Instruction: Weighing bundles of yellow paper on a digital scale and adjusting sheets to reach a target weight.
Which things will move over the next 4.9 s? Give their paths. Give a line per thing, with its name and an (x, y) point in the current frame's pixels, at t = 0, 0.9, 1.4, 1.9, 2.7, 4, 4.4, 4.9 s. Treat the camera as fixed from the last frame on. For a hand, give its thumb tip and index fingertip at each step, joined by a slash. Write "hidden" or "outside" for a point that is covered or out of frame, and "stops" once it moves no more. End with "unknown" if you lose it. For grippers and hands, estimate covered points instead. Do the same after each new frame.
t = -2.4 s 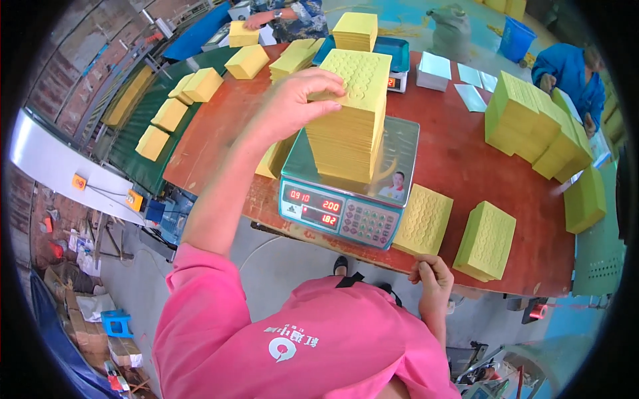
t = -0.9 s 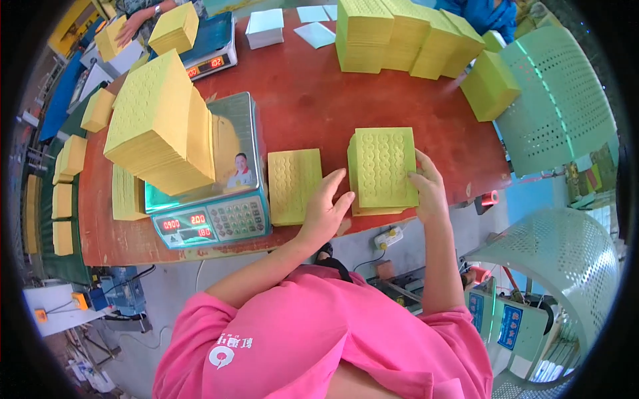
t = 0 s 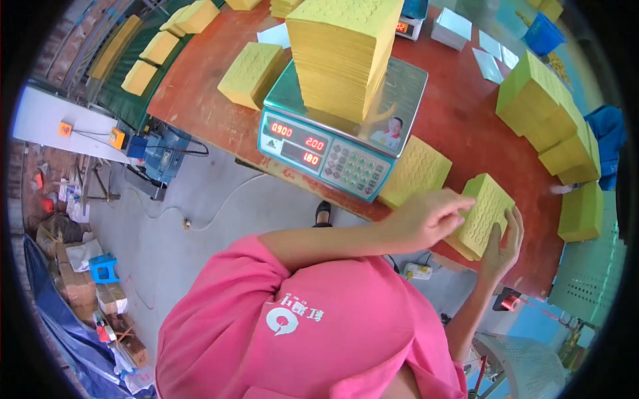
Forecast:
tall yellow paper stack: (341, 55) (354, 70) (363, 84) (544, 153) (566, 205) (574, 205) stops
left hand: (456, 222)/(467, 199) (324, 23)/(350, 47) (326, 36)/(346, 58) (530, 108)/(530, 122) (572, 197)/(557, 193) (326, 131)/(345, 136) (192, 120)/(206, 118) (165, 88)/(172, 89)
right hand: (497, 227)/(507, 211) (394, 106)/(400, 94) (373, 161)/(366, 155) (534, 223)/(531, 206) (536, 231)/(538, 234) (384, 155)/(378, 142) (206, 128)/(199, 122) (190, 116)/(188, 111)

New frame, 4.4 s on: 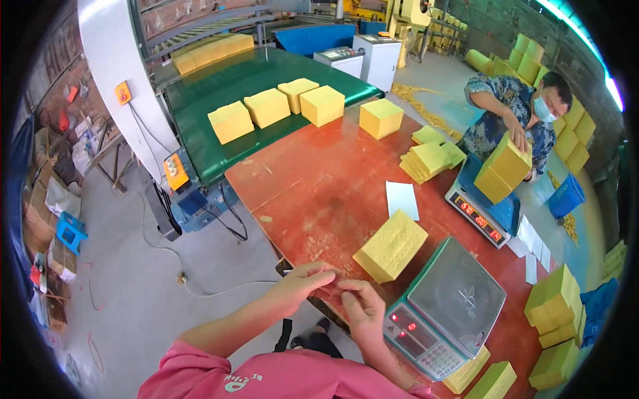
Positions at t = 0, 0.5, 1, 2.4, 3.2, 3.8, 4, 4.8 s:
yellow paper bundle: (323, 105) (323, 105) (325, 109) (293, 259) (330, 263) (488, 308) (477, 301) (475, 306)
left hand: (333, 276)/(342, 278) (278, 181)/(282, 184) (328, 98)/(331, 90) (309, 245)/(316, 226) (304, 238)/(324, 214) (466, 305)/(471, 307) (439, 297)/(452, 308) (315, 149)/(325, 158)
right hand: (345, 294)/(341, 285) (291, 232)/(291, 225) (314, 215)/(315, 207) (297, 283)/(289, 273) (357, 309)/(349, 284) (500, 335)/(512, 317) (482, 319)/(497, 302) (308, 233)/(309, 225)

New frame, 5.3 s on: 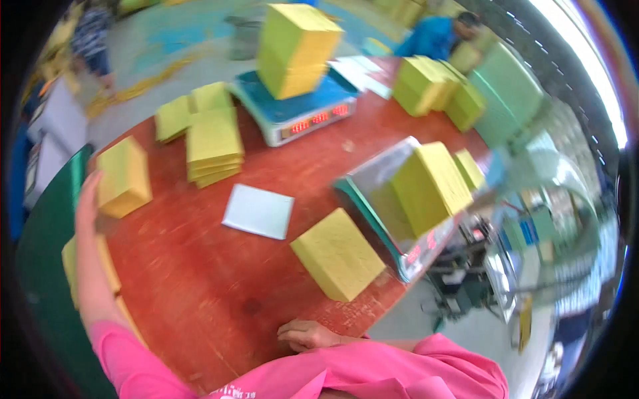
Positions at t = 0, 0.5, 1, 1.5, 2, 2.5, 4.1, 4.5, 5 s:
yellow paper bundle: (431, 188) (431, 188) (431, 188) (431, 188) (431, 188) (431, 188) (438, 211) (410, 218) (417, 193)
yellow paper bundle: (124, 177) (187, 248) (288, 361) (286, 371) (299, 379) (482, 232) (470, 167) (435, 160) (442, 144)
left hand: (118, 161)/(123, 159) (175, 239)/(183, 214) (262, 359)/(251, 333) outside/(273, 377) (292, 397)/(286, 377) (481, 275)/(471, 244) (481, 147)/(448, 151) (417, 181)/(408, 170) (431, 157)/(416, 143)
right hand: (295, 339)/(287, 332) (293, 334)/(289, 328) (295, 348)/(286, 330) (312, 370)/(300, 349) (330, 375)/(315, 352) (492, 218)/(473, 202) (469, 161)/(457, 161) (451, 161)/(434, 154) (439, 142)/(423, 141)

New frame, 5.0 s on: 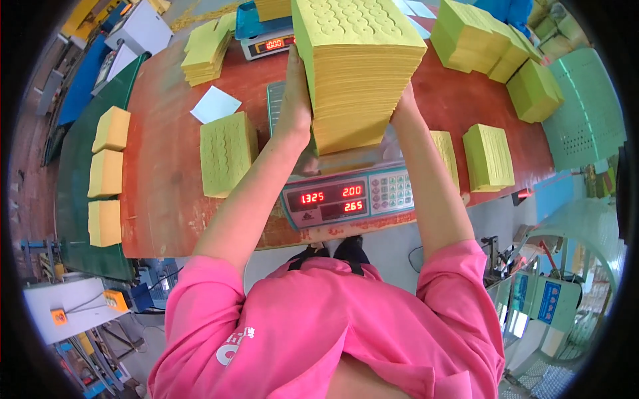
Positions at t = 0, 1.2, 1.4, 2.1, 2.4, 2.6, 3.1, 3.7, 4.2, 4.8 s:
yellow paper bundle: (357, 50) (343, 61) stops
thin bunch of yellow sheets: hidden hidden hidden (352, 9) (352, 9) (351, 10) outside (487, 156) (496, 155) (493, 150)
left hand: (297, 54)/(317, 48) (276, 243)/(266, 226) (274, 232)/(270, 216) (347, 53)/(343, 12) (334, 53)/(331, 19) (334, 53)/(335, 21) (319, 12)/outside (473, 200)/(467, 158) (478, 169)/(470, 163) (488, 175)/(477, 166)
right hand: (383, 57)/(368, 58) (442, 198)/(431, 200) (443, 198)/(433, 199) (412, 207)/(402, 208) (404, 209)/(394, 209) (399, 208)/(388, 210) (403, 187)/(389, 189) (506, 173)/(504, 149) (511, 158)/(504, 143) (506, 159)/(507, 141)

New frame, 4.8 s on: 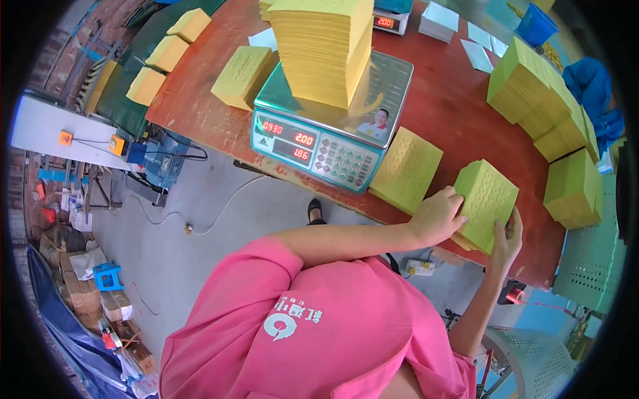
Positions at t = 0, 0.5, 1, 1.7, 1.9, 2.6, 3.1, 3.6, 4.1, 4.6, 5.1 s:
yellow paper bundle: (324, 80) (324, 80) (324, 80) (324, 80) (324, 80) (324, 80) (324, 80) (324, 80) (324, 80) (320, 141) (312, 126)
yellow paper bundle: (319, 28) (319, 28) (319, 28) (319, 28) (319, 28) (319, 28) (319, 28) (319, 28) (319, 28) (322, 69) (330, 63)
thin bunch of yellow sheets: hidden hidden outside (338, 64) (367, 97) (489, 213) (490, 213) (455, 206) stops
left hand: (464, 219)/(458, 204) (339, 51)/(345, 28) (312, 17)/(320, 3) (279, 87)/(282, 76) (294, 126)/(297, 80) (457, 219)/(459, 203) (459, 233)/(467, 208) (441, 231)/(449, 210) (265, 7)/(300, 14) (295, 42)/(326, 58) (302, 24)/(323, 42)
right hand: (500, 223)/(512, 208) (476, 202)/(476, 188) (340, 92)/(336, 80) (376, 79)/(363, 65) (394, 108)/(403, 87) (508, 227)/(511, 211) (504, 228)/(514, 211) (511, 229)/(523, 215) (390, 50)/(390, 44) (386, 96)/(384, 83) (353, 142)/(339, 137)

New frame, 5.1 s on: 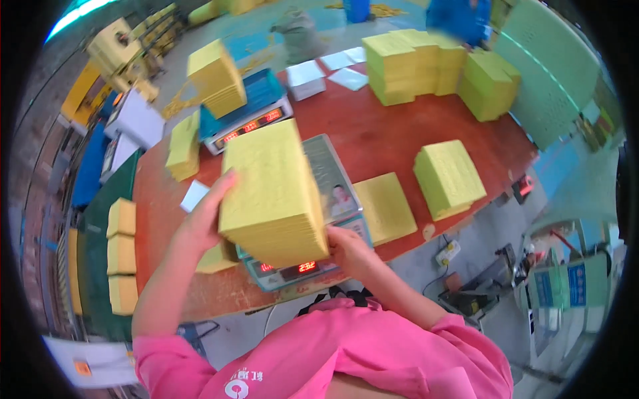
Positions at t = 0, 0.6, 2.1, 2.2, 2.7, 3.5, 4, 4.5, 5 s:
yellow paper bundle: (292, 243) (500, 142) (490, 147) (488, 143) (501, 144) (499, 141) (501, 145) (500, 144) (452, 125)
yellow paper bundle: (270, 190) (490, 108) (470, 119) (468, 118) (486, 115) (485, 121) (479, 121) (482, 111) (443, 93)
left hand: (228, 176)/(249, 177) (447, 105)/(438, 89) (457, 121)/(452, 113) (457, 121)/(452, 113) (474, 111)/(475, 90) (482, 110)/(471, 97) (459, 108)/(456, 111) (474, 98)/(469, 92) (446, 84)/(423, 67)
right hand: (328, 228)/(314, 234) (527, 155)/(515, 147) (518, 151)/(512, 141) (516, 152)/(511, 143) (507, 152)/(500, 146) (523, 147)/(515, 139) (525, 153)/(517, 146) (506, 146)/(496, 142) (468, 116)/(455, 120)

